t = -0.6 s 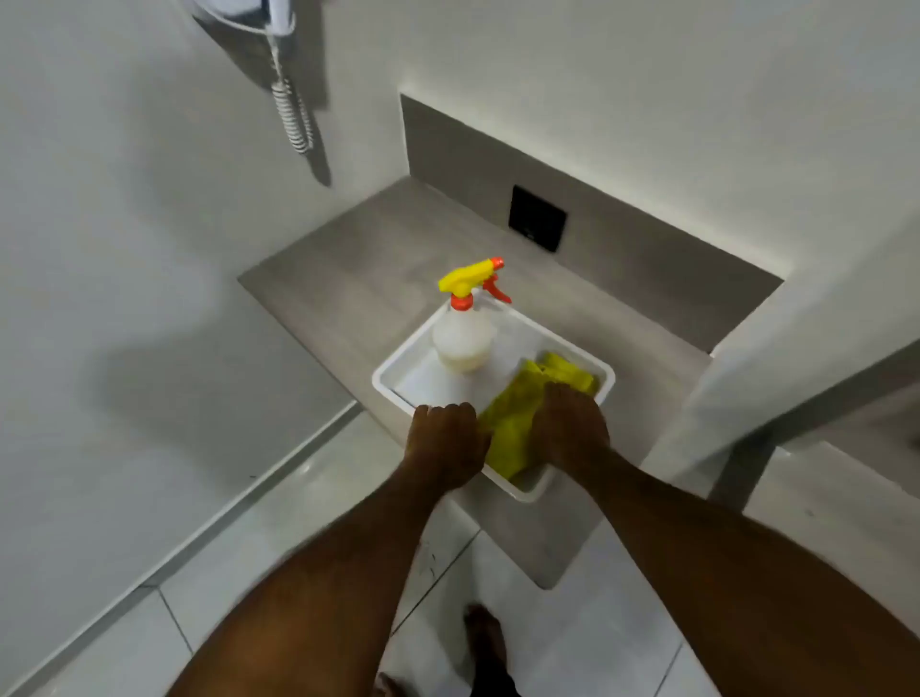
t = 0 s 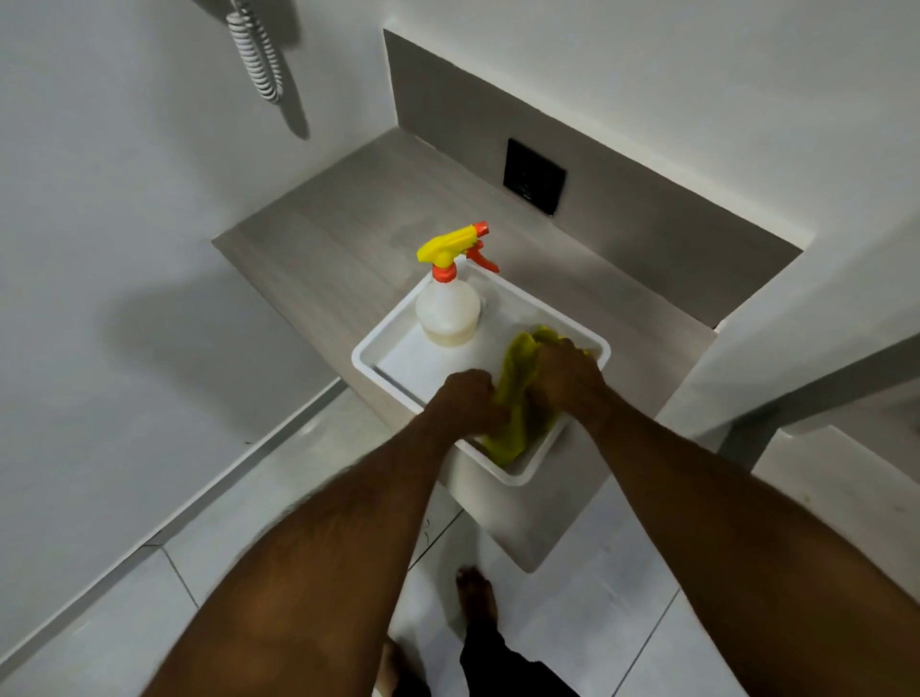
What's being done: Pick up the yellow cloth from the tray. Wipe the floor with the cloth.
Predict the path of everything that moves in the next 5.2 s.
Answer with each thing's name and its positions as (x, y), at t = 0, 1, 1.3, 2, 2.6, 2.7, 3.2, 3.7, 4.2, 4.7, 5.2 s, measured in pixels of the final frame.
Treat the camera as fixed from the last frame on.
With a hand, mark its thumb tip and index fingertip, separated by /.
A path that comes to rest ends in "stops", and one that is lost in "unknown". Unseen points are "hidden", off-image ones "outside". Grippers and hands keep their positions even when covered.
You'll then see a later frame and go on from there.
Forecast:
yellow cloth: (520, 394) (202, 512) (345, 558) (410, 545) (408, 573) (411, 558) (403, 504) (384, 502) (375, 518) (378, 532) (380, 533)
left hand: (503, 411)/(493, 407) (125, 518)/(125, 512) (308, 578)/(307, 577) (375, 563)/(365, 549) (363, 580)/(328, 541) (363, 579)/(329, 541) (364, 580)/(329, 540) (363, 582)/(332, 527) stops
right hand: (531, 379)/(538, 354) (248, 499)/(256, 467) (368, 541)/(377, 531) (429, 518)/(430, 508) (404, 584)/(387, 571) (409, 565)/(393, 552) (392, 507)/(387, 488) (371, 500)/(373, 480) (368, 529)/(355, 513) (371, 539)/(358, 520) (369, 541)/(359, 520)

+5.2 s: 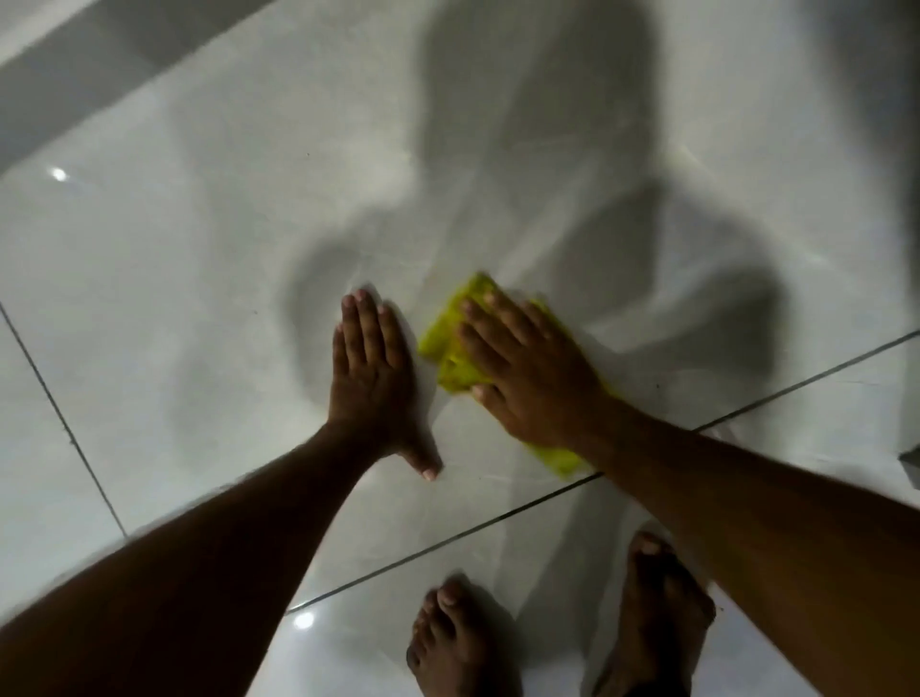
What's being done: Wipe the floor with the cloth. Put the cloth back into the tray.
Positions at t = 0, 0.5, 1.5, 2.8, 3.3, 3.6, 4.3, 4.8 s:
yellow cloth: (515, 371) (616, 410) (505, 402) (529, 421) (681, 546) hidden hidden hidden
left hand: (458, 480)/(379, 306) (454, 482)/(400, 302) (442, 484)/(344, 338) (446, 479)/(377, 339) (439, 677)/(287, 507) unknown
right hand: (480, 380)/(466, 317) (575, 410)/(582, 344) (476, 431)/(447, 374) (573, 449)/(628, 394) (692, 567)/(774, 648) unknown

